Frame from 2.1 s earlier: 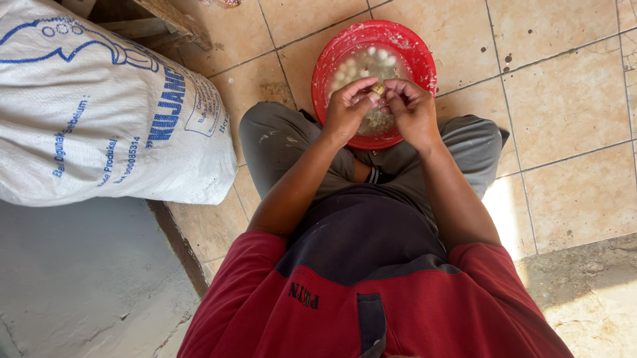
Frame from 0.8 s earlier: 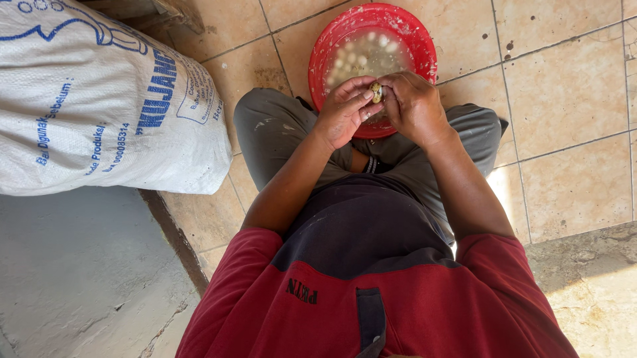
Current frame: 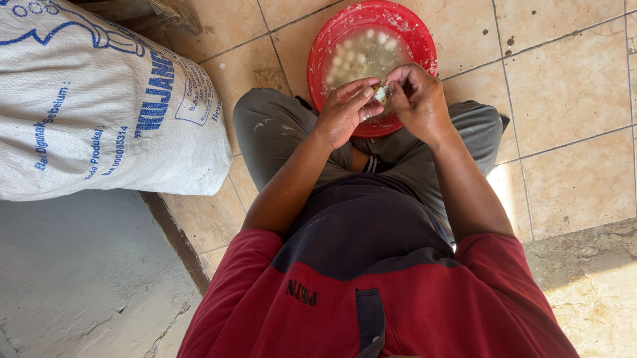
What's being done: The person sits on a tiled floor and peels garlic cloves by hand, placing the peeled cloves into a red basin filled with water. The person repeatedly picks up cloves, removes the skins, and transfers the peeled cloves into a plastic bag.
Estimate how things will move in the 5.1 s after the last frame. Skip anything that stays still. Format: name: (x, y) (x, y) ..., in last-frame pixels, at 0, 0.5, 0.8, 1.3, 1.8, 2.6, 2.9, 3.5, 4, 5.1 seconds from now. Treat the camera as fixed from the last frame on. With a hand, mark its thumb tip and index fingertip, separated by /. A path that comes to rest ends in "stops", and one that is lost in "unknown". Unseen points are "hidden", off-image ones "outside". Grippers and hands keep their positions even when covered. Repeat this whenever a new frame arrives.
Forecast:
small white clove with brownish skin: (380, 93) (373, 85) (376, 83) (379, 84) (373, 91) (381, 98) (375, 95) (373, 83) (377, 87) (380, 89)
left hand: (368, 92)/(379, 81) (363, 84)/(365, 76) (371, 90)/(366, 78) (369, 87)/(368, 77) (364, 83)/(376, 75) (367, 92)/(379, 87) (366, 89)/(373, 86) (361, 80)/(368, 74) (366, 89)/(368, 82) (367, 90)/(374, 79)

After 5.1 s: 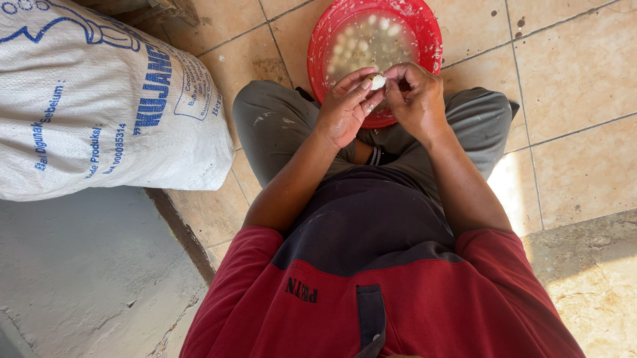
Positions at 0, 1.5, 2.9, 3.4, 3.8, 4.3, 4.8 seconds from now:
small white clove with brownish skin: (378, 82) (377, 91) (385, 93) (385, 89) (377, 81) stops
left hand: (365, 82)/(373, 71) (375, 96)/(377, 76) (388, 100)/(390, 75) (377, 93)/(386, 74) (371, 86)/(375, 67) (369, 86)/(378, 72) (378, 93)/(381, 72)
right hand: (390, 81)/(391, 80) (397, 91)/(392, 84) (398, 90)/(401, 84) (400, 87)/(403, 82) (376, 94)/(390, 82) (393, 86)/(393, 81) (389, 90)/(387, 86)

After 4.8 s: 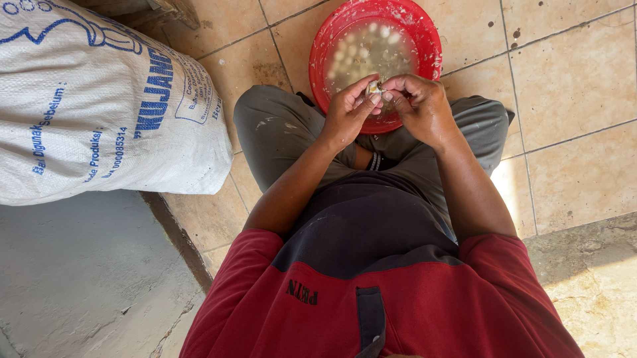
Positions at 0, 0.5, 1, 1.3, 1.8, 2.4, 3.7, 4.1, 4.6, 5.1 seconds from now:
clear plastic bag with red print: hidden hidden hidden hidden hidden hidden outside (243, 21) (234, 44) (246, 53)
left hand: (376, 96)/(379, 75) (371, 93)/(383, 84) (340, 70)/(343, 67) (349, 61)/(346, 59) (346, 54)/(343, 38) (345, 87)/(348, 89) outside (270, 55)/(280, 44) (318, 66)/(320, 57) (256, 62)/(254, 59)
right hand: (388, 94)/(385, 90) (390, 94)/(385, 86) (394, 88)/(392, 84) (388, 57)/(388, 52) (369, 101)/(366, 96) (363, 109)/(358, 106) (346, 89)/(343, 78) (346, 91)/(344, 82) (352, 79)/(353, 75) (334, 74)/(335, 69)

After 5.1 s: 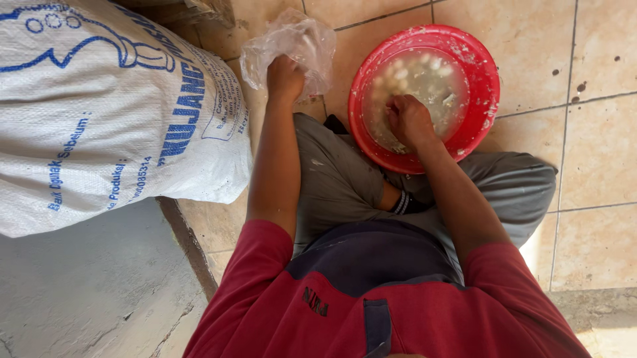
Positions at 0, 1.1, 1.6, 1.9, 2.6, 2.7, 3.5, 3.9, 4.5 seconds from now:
clear plastic bag with red print: (289, 54) (289, 37) (291, 44) (290, 43) (293, 43) (297, 45) (296, 76) (296, 76) (322, 65)
small golden wrapper: hidden hidden (300, 39) (293, 44) (313, 43) (307, 43) (262, 38) (244, 36) (244, 36)
left hand: (299, 66)/(296, 62) (304, 44)/(299, 35) (306, 44)/(303, 34) (297, 47)/(294, 45) (305, 47)/(313, 41) (312, 52)/(318, 46) (236, 26)/(239, 23) (239, 33)/(234, 36) (299, 58)/(260, 32)
right hand: (389, 109)/(391, 104) (321, 51)/(321, 31) (330, 34)/(326, 17) (336, 31)/(330, 24) (326, 35)/(325, 16) (343, 50)/(343, 31) (417, 148)/(421, 142) (416, 146)/(420, 141) (404, 130)/(399, 119)

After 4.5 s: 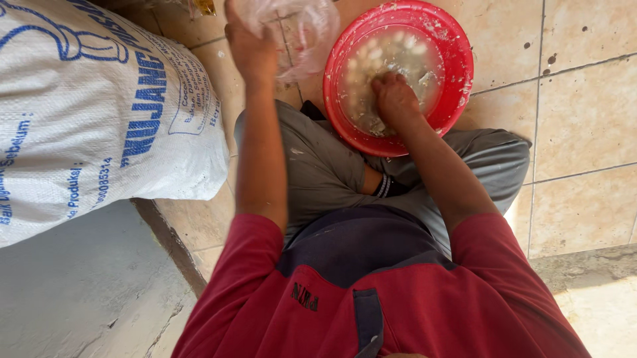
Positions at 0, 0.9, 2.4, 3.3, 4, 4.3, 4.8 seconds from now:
clear plastic bag with red print: (292, 32) (281, 10) stops
handful of peeled white cloves: hidden (360, 63) (296, 33) (278, 21) (271, 11) (279, 13) (279, 13)
handful of peeled white cloves: hidden (379, 54) (398, 75) (313, 29) (303, 2) stops
left hand: (266, 24)/outside (368, 70)/(365, 44) (290, 14)/(295, 16) (271, 9)/(273, 10) (298, 9)/(289, 3) (369, 40)/(369, 28) (363, 62)/(368, 46)
right hand: (382, 97)/(377, 85) (370, 57)/(371, 45) (402, 56)/(396, 61) (311, 15)/(307, 16) (412, 22)/(413, 15) (378, 76)/(376, 63) (392, 43)/(398, 31)

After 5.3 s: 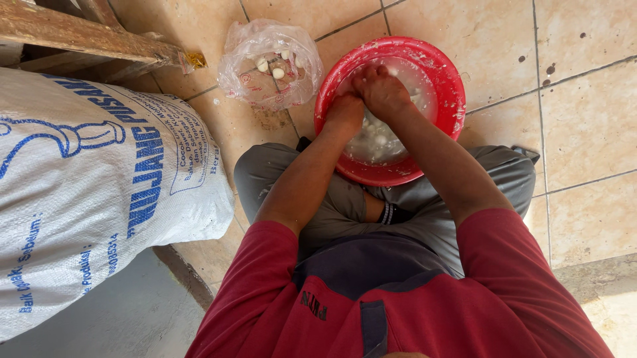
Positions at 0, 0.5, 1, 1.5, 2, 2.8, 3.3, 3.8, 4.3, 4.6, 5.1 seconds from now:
handful of peeled white cloves: hidden (396, 127) (379, 135) (273, 76) (276, 74) (268, 71) stops
handful of peeled white cloves: hidden hidden hidden hidden hidden hidden hidden hidden (395, 161) (388, 161) (368, 145)
left hand: (354, 111)/(358, 107) (366, 99)/(374, 106) (376, 112)/(386, 115) (268, 56)/(271, 59) (261, 62)/(256, 58) (351, 123)/(351, 101) (348, 131)/(353, 123) (352, 136)/(357, 125) (358, 155)/(361, 132) (363, 142)/(359, 131) (356, 123)/(367, 128)
right hand: (368, 92)/(361, 74) (409, 121)/(398, 114) (400, 169)/(394, 154) (395, 151)/(403, 139) (394, 126)/(391, 117) (400, 102)/(399, 94) (389, 104)/(389, 99) (388, 140)/(386, 127) (398, 146)/(388, 152) (388, 147)/(383, 146) (376, 164)/(379, 147)

